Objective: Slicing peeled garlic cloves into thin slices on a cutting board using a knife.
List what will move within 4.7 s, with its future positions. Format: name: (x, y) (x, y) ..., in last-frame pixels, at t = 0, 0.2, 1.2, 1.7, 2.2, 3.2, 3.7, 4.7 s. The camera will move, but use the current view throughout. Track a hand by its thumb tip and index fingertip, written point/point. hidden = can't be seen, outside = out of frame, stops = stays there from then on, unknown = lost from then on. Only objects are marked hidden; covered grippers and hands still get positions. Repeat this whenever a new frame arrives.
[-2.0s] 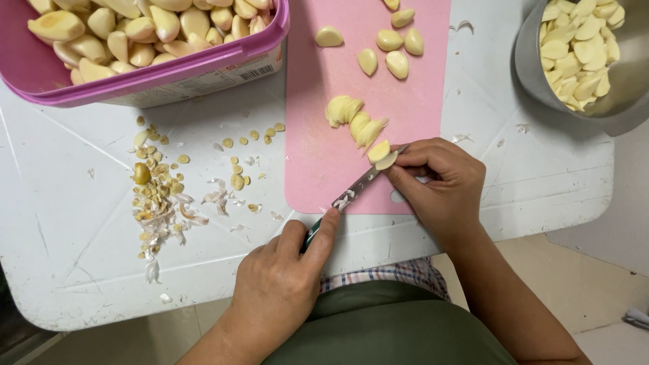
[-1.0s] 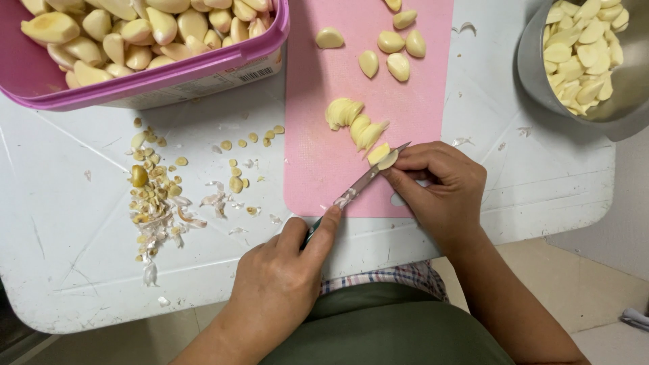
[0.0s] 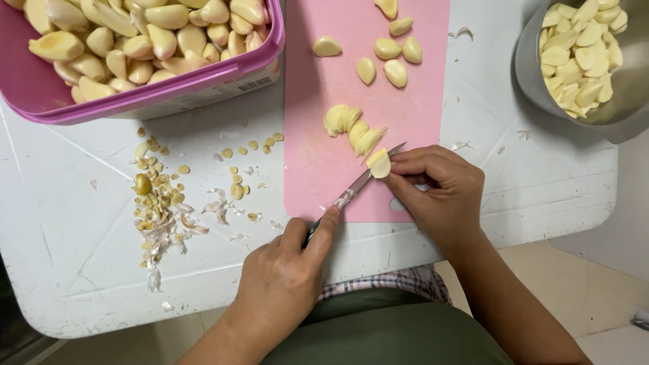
small knife with dark green handle: (350, 193) (344, 197) (348, 188) (345, 185) (353, 182) (352, 199) (352, 206) (351, 207)
left hand: (300, 259)/(332, 210) (289, 264)/(326, 216) (299, 258)/(331, 206) (320, 231)/(327, 203) (322, 238)/(336, 197) (316, 257)/(332, 217) (315, 264)/(336, 225) (315, 271)/(335, 228)
right hand: (385, 172)/(392, 170) (381, 172)/(391, 169) (381, 173)/(390, 167) (378, 176)/(389, 164) (376, 172)/(386, 159) (378, 174)/(389, 166) stops

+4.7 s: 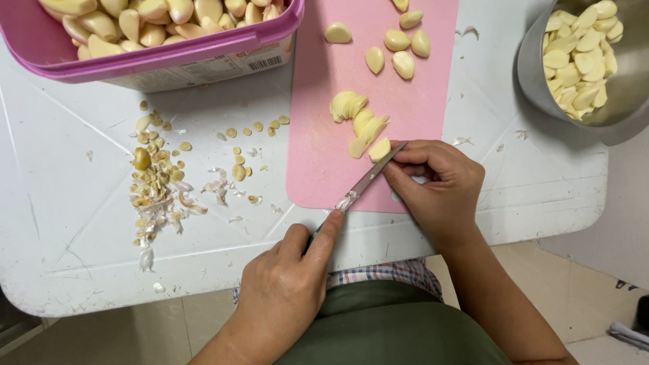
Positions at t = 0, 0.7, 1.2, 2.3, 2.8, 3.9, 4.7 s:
small knife with dark green handle: (352, 195) (351, 195) (352, 193) (349, 189) (349, 185) (351, 175) (355, 181)
left hand: (313, 258)/(336, 213) (304, 256)/(334, 212) (308, 259)/(336, 210) (300, 258)/(332, 208) (302, 255)/(333, 201) (321, 230)/(337, 187) (313, 243)/(337, 195)

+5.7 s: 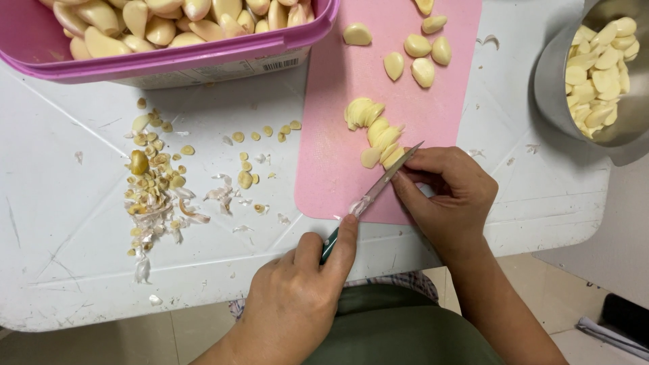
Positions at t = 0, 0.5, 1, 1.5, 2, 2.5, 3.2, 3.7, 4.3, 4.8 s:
small knife with dark green handle: (368, 198) (366, 195) (366, 196) (367, 193) (367, 193) (364, 192) (375, 178) (361, 192) (362, 204) (366, 198)
left hand: (315, 269)/(349, 219) (322, 259)/(348, 213) (319, 259)/(345, 214) (323, 252)/(348, 208) (318, 255)/(348, 209) (314, 255)/(345, 209) (328, 240)/(362, 188) (316, 257)/(346, 204) (318, 277)/(344, 223) (322, 264)/(350, 214)

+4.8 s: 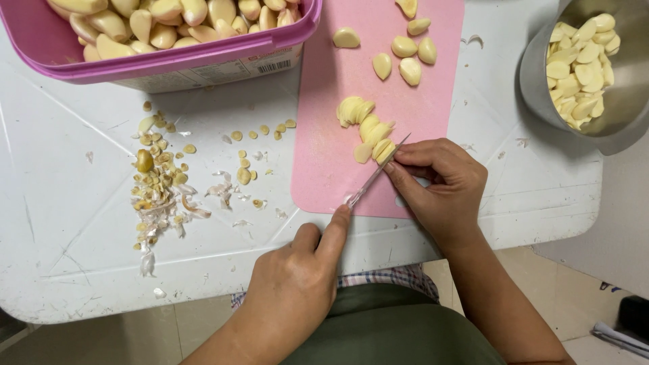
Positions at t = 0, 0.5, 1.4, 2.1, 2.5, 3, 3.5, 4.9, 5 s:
left hand: (319, 257)/(344, 206) (321, 252)/(348, 200) (312, 253)/(339, 205) (318, 265)/(338, 209) (309, 270)/(336, 218) (316, 266)/(339, 212) (320, 252)/(344, 203) (325, 248)/(348, 200) (308, 266)/(333, 211)

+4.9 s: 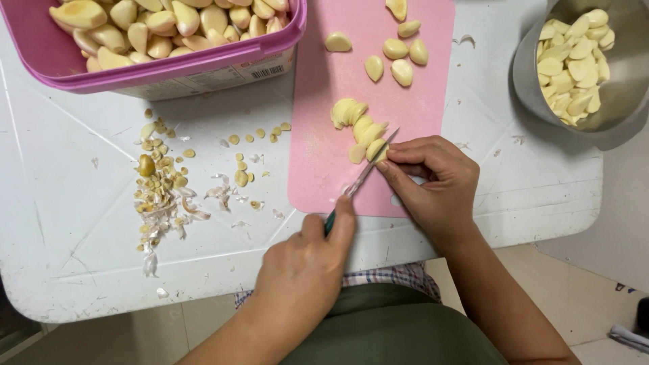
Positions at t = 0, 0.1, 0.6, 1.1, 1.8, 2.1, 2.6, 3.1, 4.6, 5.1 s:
small knife with dark green handle: (356, 184) (344, 196) (344, 203) (346, 203) (357, 186) (354, 190) (358, 185) (365, 173) (352, 197) (352, 197)
left hand: (322, 248)/(343, 199) (305, 266)/(329, 211) (308, 272)/(327, 221) (311, 269)/(329, 219) (320, 250)/(343, 198) (311, 254)/(339, 205) (317, 249)/(345, 198) (328, 232)/(350, 188) (317, 259)/(338, 212) (320, 260)/(338, 211)

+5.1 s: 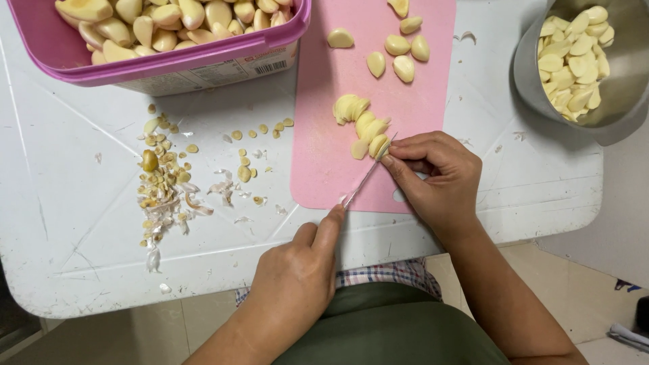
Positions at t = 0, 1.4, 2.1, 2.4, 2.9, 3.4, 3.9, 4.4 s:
left hand: (322, 255)/(341, 207) (313, 267)/(329, 218) (316, 262)/(334, 214) (319, 262)/(335, 214) (321, 267)/(338, 213) (323, 260)/(342, 209) (321, 263)/(338, 215) (325, 257)/(342, 208)

